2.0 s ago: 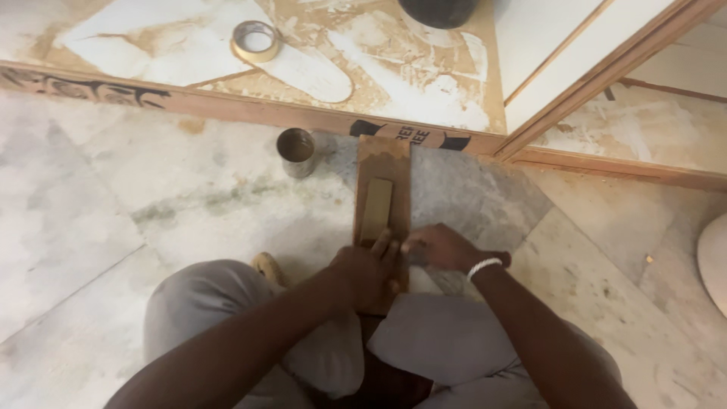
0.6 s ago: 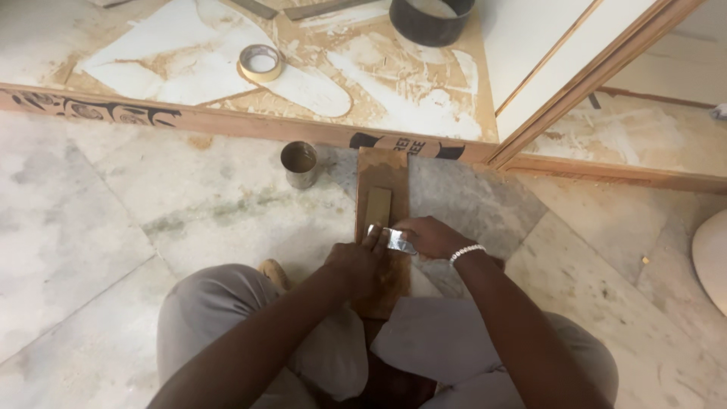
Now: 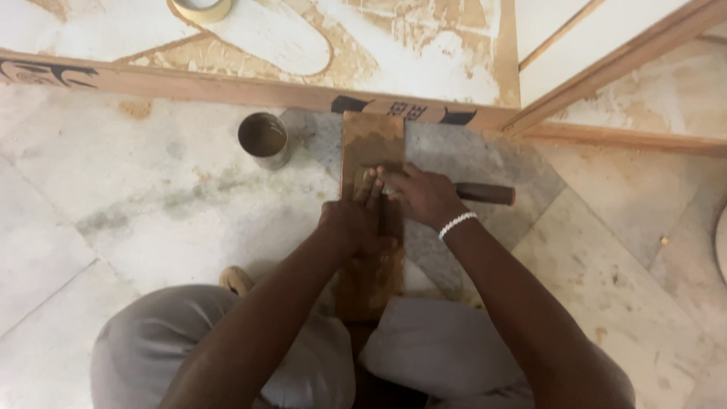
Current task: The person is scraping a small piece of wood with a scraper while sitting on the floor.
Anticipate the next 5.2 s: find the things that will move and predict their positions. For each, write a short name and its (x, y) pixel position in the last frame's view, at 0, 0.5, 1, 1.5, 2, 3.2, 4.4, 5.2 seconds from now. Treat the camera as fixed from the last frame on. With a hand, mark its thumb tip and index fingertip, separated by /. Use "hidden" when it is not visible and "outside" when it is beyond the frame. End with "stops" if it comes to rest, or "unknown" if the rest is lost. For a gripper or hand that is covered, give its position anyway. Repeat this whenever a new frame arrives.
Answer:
wide metal chisel with dark handle: (441, 189) (449, 266) (425, 195) (427, 227) (427, 226) (448, 275) (434, 284) (444, 193)
left hand: (392, 245)/(375, 179) (389, 322)/(387, 273) (380, 258)/(368, 195) (380, 293)/(364, 226) (378, 273)/(365, 213) (401, 315)/(375, 271) (366, 337)/(363, 270) (389, 238)/(375, 181)
right hand: (392, 201)/(380, 173) (410, 272)/(403, 270) (393, 210)/(380, 187) (391, 229)/(373, 215) (388, 227)/(379, 198) (388, 264)/(383, 249) (391, 292)/(374, 267) (396, 195)/(384, 173)

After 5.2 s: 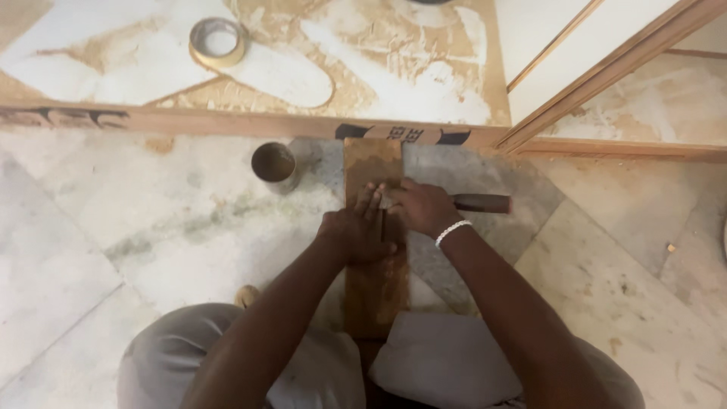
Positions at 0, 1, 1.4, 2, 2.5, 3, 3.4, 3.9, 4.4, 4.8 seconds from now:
wide metal chisel with dark handle: (441, 201) (426, 227) (426, 233) (421, 213) (449, 285) (410, 283) (395, 266) (410, 270) stops
left hand: (391, 245)/(375, 193) (382, 277)/(370, 224) (372, 277)/(367, 225) (379, 237)/(378, 195) (379, 351)/(375, 306) (344, 229)/(353, 216) (364, 220)/(368, 209) (358, 216)/(362, 219) (374, 243)/(378, 204) (363, 232)/(361, 210)
right hand: (396, 205)/(384, 185) (399, 239)/(380, 215) (393, 244)/(379, 217) (394, 218)/(382, 201) (404, 279)/(384, 262) (400, 261)/(380, 234) (386, 236)/(367, 236) (400, 236)/(385, 241) (397, 244)/(378, 245) (404, 243)/(387, 252)

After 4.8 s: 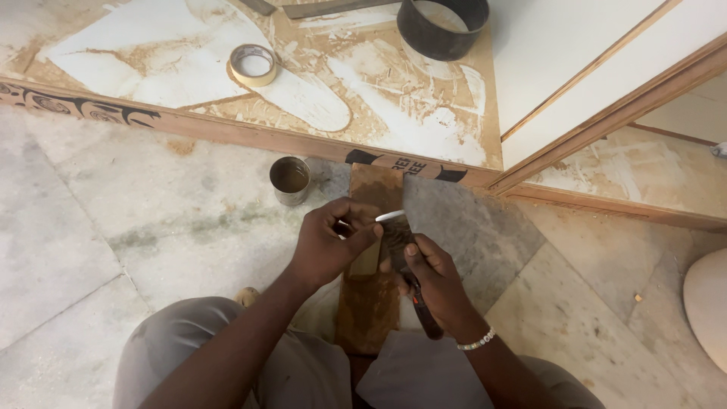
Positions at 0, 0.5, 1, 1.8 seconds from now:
wide metal chisel with dark handle: (410, 273) (429, 264) (396, 275) (390, 277)
left hand: (378, 232)/(377, 214) (378, 227)/(381, 224) (372, 222)/(374, 223) (370, 214)/(373, 212)
right hand: (411, 246)/(393, 254) (385, 269)/(391, 221) (386, 261)/(381, 266) (379, 262)/(378, 269)

